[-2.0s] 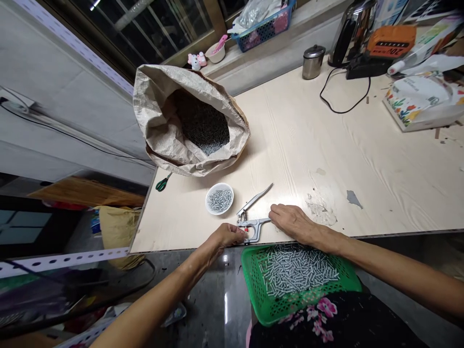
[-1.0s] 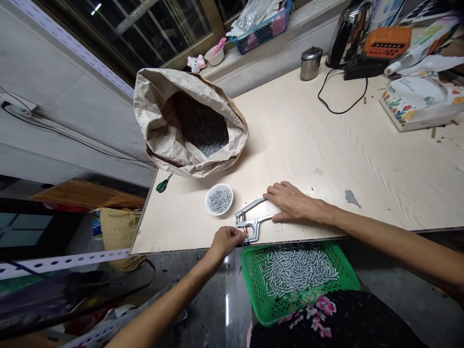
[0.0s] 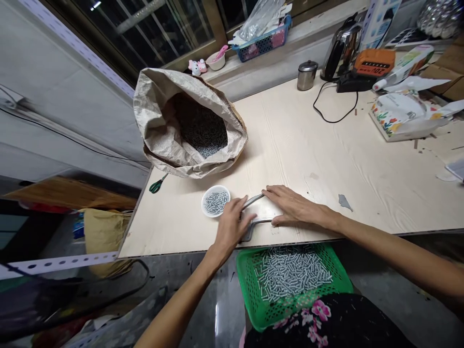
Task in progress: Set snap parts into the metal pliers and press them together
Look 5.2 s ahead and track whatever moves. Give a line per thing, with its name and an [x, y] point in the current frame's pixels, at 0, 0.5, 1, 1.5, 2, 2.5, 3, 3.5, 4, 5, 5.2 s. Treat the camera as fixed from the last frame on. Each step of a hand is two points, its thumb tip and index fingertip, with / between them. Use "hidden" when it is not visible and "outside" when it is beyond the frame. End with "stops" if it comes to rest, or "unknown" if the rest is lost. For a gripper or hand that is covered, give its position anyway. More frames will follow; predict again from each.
small metal snap part: hidden hidden hidden hidden hidden hidden [218, 208] [240, 229] [240, 231] [241, 234] [242, 235]
left hand: [250, 212]/[248, 201] [243, 231]/[234, 239] [226, 221]/[229, 220] [219, 206]/[221, 210] [214, 206]/[215, 209] [218, 205]/[219, 208] [221, 211]/[222, 207] [242, 228]/[239, 235] [246, 233]/[240, 237] [249, 236]/[239, 243] [250, 237]/[239, 243]
right hand: [271, 219]/[261, 196] [268, 215]/[269, 216] [268, 209]/[270, 213] [268, 210]/[269, 212] [268, 209]/[269, 212] [268, 209]/[269, 211] [267, 209]/[269, 211] [268, 210]/[270, 215] [268, 210]/[272, 216] [268, 225]/[261, 201] [270, 223]/[256, 192]

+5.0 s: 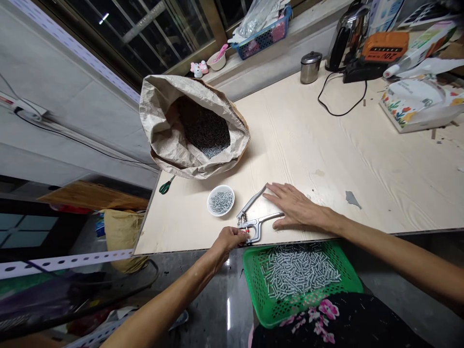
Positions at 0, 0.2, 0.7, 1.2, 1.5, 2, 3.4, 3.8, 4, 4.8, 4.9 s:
small metal snap part: hidden hidden hidden hidden hidden hidden [239, 218] [246, 230] [247, 231] [250, 233] [249, 233]
left hand: [254, 235]/[245, 241] [255, 235]/[245, 242] [257, 225]/[253, 217] [271, 210]/[270, 210] [257, 211]/[254, 202] [247, 228]/[246, 231] [236, 216]/[238, 219] [246, 233]/[249, 233] [248, 231]/[248, 232] [256, 234]/[247, 242] [257, 234]/[246, 242]
right hand: [273, 224]/[266, 199] [275, 221]/[261, 191] [275, 219]/[271, 203] [271, 207]/[273, 207] [274, 216]/[264, 196] [273, 209]/[275, 212] [273, 207]/[274, 211] [275, 208]/[277, 213] [276, 208]/[279, 215] [275, 212]/[279, 216] [275, 214]/[278, 216]

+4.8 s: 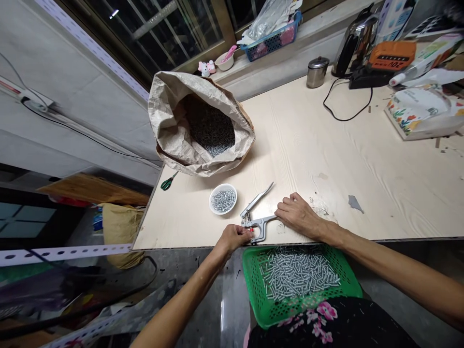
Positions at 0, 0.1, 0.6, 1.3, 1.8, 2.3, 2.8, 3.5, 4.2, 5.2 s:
silver metal snap pliers: [259, 219] [259, 220] [259, 219] [268, 214] [259, 217] [256, 217] stops
left hand: [257, 233]/[248, 241] [258, 234]/[247, 241] [259, 232]/[247, 241] [275, 217]/[272, 203] [255, 213]/[252, 207] [251, 231]/[245, 239] [247, 232]/[248, 238] [212, 200]/[214, 203] [204, 208]/[210, 208] [244, 230]/[243, 233]
right hand: [277, 212]/[281, 216] [277, 215]/[280, 216] [278, 220]/[265, 195] [279, 216]/[276, 205] [278, 221]/[269, 202] [275, 215]/[275, 216] stops

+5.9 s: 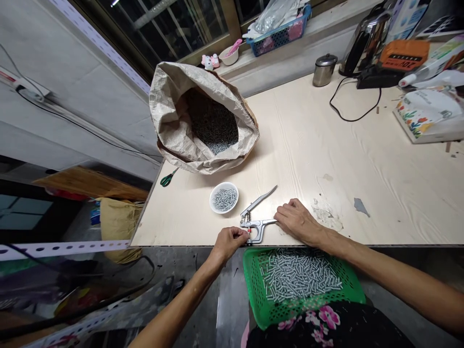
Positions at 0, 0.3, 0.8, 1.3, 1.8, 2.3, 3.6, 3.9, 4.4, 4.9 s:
left hand: [252, 235]/[247, 241] [254, 236]/[246, 241] [255, 235]/[245, 241] [256, 235]/[246, 241] [271, 224]/[268, 207] [277, 215]/[273, 215] [245, 227]/[247, 224] [221, 197]/[224, 196] [222, 197]/[224, 200] [229, 228]/[230, 231]
right hand: [276, 218]/[280, 222] [274, 210]/[272, 204] [277, 224]/[262, 190] [280, 224]/[268, 199] [282, 225]/[274, 205] unknown

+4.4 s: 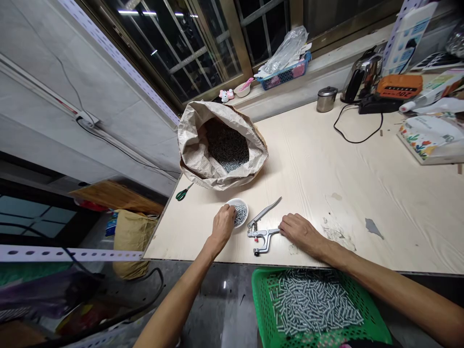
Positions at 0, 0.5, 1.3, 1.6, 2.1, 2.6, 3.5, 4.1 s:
small metal snap part: hidden [241, 239] [253, 241] [256, 241] [256, 243] [257, 247] hidden hidden
left hand: [234, 211]/[235, 215] [239, 243]/[240, 247] [254, 238]/[253, 244] [260, 238]/[255, 247] [263, 244]/[256, 251] [264, 248]/[255, 257] [273, 244]/[270, 233] [284, 229]/[283, 225]
right hand: [282, 227]/[284, 232] [281, 228]/[284, 231] [281, 227]/[284, 232] [281, 227]/[285, 233] [281, 229]/[283, 232] [280, 236]/[279, 230] [287, 238]/[283, 223] [285, 226]/[284, 224]

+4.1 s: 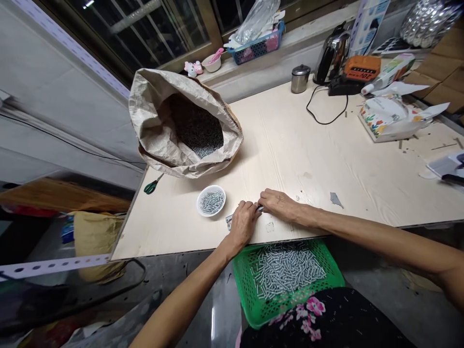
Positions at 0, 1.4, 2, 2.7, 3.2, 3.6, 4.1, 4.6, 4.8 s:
small metal snap part: hidden hidden hidden [223, 219] [234, 227] [235, 228] [235, 231] stops
left hand: [260, 211]/[259, 207] [230, 222]/[234, 223] [205, 195]/[209, 196] [225, 219]/[224, 219] [235, 227]/[234, 228] [236, 227]/[235, 229] [238, 231]/[236, 238] [241, 234]/[235, 242] [243, 234]/[234, 243]
right hand: [261, 209]/[261, 206] [259, 211]/[262, 215] [259, 210]/[261, 214] [261, 211]/[263, 216] stops

